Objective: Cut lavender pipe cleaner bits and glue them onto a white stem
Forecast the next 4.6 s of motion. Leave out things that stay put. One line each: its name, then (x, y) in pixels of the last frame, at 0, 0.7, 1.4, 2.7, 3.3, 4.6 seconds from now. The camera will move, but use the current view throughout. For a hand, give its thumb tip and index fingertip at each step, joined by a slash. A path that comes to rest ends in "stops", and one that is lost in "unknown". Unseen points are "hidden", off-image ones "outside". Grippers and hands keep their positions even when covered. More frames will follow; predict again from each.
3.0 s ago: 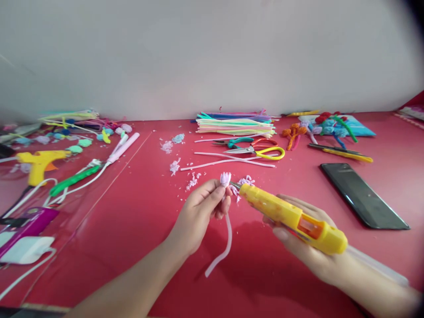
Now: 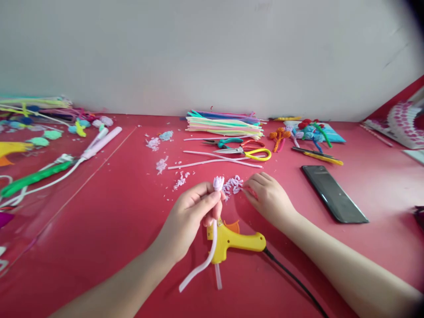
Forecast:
lavender pipe cleaner flower on stem: (215, 231) (219, 238) (228, 251) stops
small lavender pipe cleaner bit: hidden (248, 191) (247, 210) stops
left hand: (220, 193)/(223, 202) (225, 198)/(227, 210) (241, 214)/(236, 230) (241, 212)/(240, 228) (243, 215)/(242, 228) (242, 216)/(239, 231)
right hand: (247, 189)/(246, 191) (254, 195)/(248, 195) (254, 210)/(253, 214) (255, 211)/(255, 204) (256, 213)/(255, 208) (257, 211)/(254, 211)

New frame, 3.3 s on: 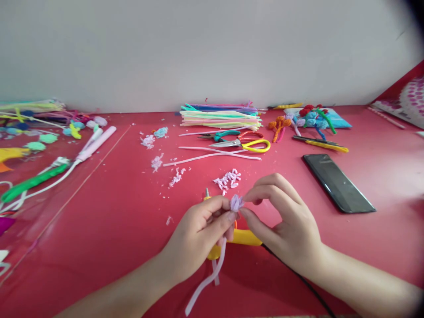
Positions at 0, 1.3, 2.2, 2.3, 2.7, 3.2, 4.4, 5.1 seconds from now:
yellow hot glue gun: (237, 237) (237, 237) (218, 235) (219, 233) (252, 202) (274, 188) (265, 211) (263, 212)
lavender pipe cleaner flower on stem: (223, 251) (222, 250) (213, 200) (207, 195) (198, 229) (228, 244) (218, 226) (218, 226)
left hand: (236, 212)/(236, 225) (235, 213)/(233, 228) (202, 207)/(218, 205) (199, 201)/(211, 199) (202, 183)/(209, 189) (235, 214)/(241, 224) (208, 187)/(214, 201) (208, 186)/(213, 202)
right hand: (249, 209)/(247, 204) (251, 207)/(247, 207) (236, 244)/(223, 229) (241, 240)/(225, 229) (247, 217)/(251, 206) (246, 206)/(245, 193) (248, 221)/(252, 228) (245, 221)/(248, 224)

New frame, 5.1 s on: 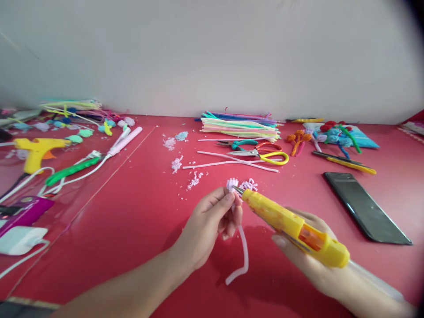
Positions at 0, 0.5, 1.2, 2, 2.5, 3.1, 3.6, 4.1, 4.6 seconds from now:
yellow hot glue gun: (293, 226) (292, 227) (292, 226) (238, 241) (258, 246) stops
lavender pipe cleaner flower on stem: (242, 233) (241, 233) (241, 233) (221, 231) (232, 246) (234, 249) (241, 262) (245, 265) (245, 265)
small lavender pipe cleaner bit: hidden hidden hidden hidden hidden (260, 192) (268, 213) (262, 214) (261, 214)
left hand: (233, 192)/(237, 208) (233, 193)/(237, 208) (232, 193)/(236, 208) (225, 190)/(229, 200) (241, 203)/(243, 219) (243, 205)/(246, 221) (251, 216)/(256, 232) (256, 223)/(261, 237) (257, 223)/(260, 238)
right hand: (270, 232)/(270, 236) (269, 232)/(273, 236) (268, 232)/(273, 237) (247, 250)/(241, 231) (259, 194)/(255, 199) (266, 198)/(258, 196) (277, 215)/(274, 214) (269, 213)/(268, 216) (268, 212)/(268, 215)

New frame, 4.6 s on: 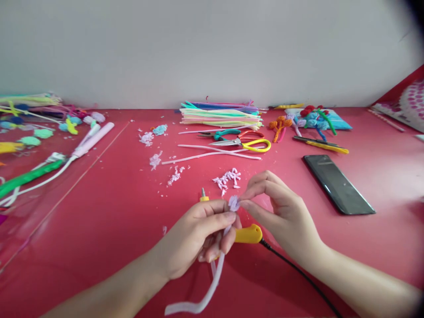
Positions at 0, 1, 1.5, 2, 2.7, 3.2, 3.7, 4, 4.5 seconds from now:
lavender pipe cleaner flower on stem: (221, 257) (225, 245) (221, 244) (220, 242) (219, 241) (227, 256) (227, 259) (225, 259) (223, 258)
small lavender pipe cleaner bit: (237, 204) (245, 223) (247, 221) (244, 218) (244, 217) hidden hidden hidden hidden
left hand: (234, 214)/(237, 228) (227, 227)/(237, 236) (226, 225)/(238, 240) (224, 222)/(236, 234) (223, 224)/(236, 230) (231, 212)/(236, 227) (233, 215)/(238, 229) stops
right hand: (244, 201)/(243, 204) (257, 233)/(256, 229) (258, 213)/(262, 233) (255, 214)/(256, 231) (254, 213)/(253, 227) (252, 205)/(247, 202) (247, 207)/(244, 204) stops

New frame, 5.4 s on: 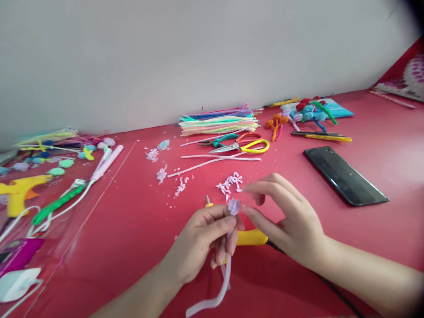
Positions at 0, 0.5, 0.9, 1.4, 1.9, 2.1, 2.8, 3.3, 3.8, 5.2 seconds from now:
yellow hot glue gun: (241, 238) (223, 240) (249, 206) (262, 222) (262, 223) (262, 223) (261, 223) (266, 210) (241, 202) (243, 201)
lavender pipe cleaner flower on stem: (229, 261) (192, 233) (190, 231) (210, 226) (217, 228) (218, 229) (218, 229) (214, 225) (247, 258) (250, 233)
left hand: (234, 216)/(239, 230) (205, 192)/(203, 199) (197, 187)/(199, 195) (202, 192)/(209, 204) (207, 195)/(213, 208) (206, 195)/(214, 206) (207, 195)/(214, 207) (204, 193)/(213, 204) (255, 236)/(269, 252) (252, 239)/(257, 261)
right hand: (252, 206)/(246, 196) (240, 249)/(229, 234) (247, 216)/(249, 204) (252, 226)/(256, 233) (246, 231)/(262, 234) (246, 233)/(264, 237) (245, 230)/(259, 235) (250, 225)/(246, 219) (253, 199)/(241, 219) (248, 209)/(238, 212)

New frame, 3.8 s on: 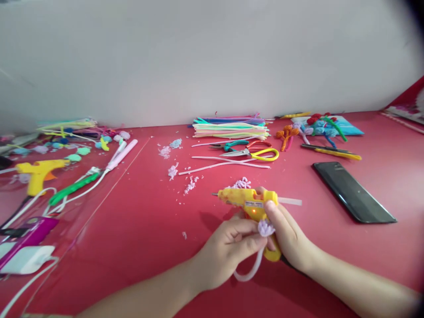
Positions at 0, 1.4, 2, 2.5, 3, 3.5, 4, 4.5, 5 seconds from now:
yellow hot glue gun: (255, 203) (258, 202) (277, 215) (281, 217) (280, 217) (279, 216) (259, 213) (242, 241) (242, 241)
lavender pipe cleaner flower on stem: (259, 256) (263, 233) (222, 219) (229, 222) (229, 223) (229, 223) (210, 216) (220, 229) (228, 236)
left hand: (268, 236)/(280, 253) (266, 238)/(269, 259) (220, 192)/(225, 204) (223, 194)/(229, 205) (222, 195)/(229, 206) (222, 194)/(228, 205) (209, 187)/(216, 197) (222, 196)/(228, 209) (229, 203)/(237, 215)
right hand: (266, 202)/(252, 221) (260, 211)/(250, 213) (264, 232)/(259, 228) (262, 229)/(269, 235) (261, 231)/(272, 237) (261, 229)/(273, 237) (254, 231)/(258, 225) (251, 202)/(247, 203) (252, 195)/(250, 198)

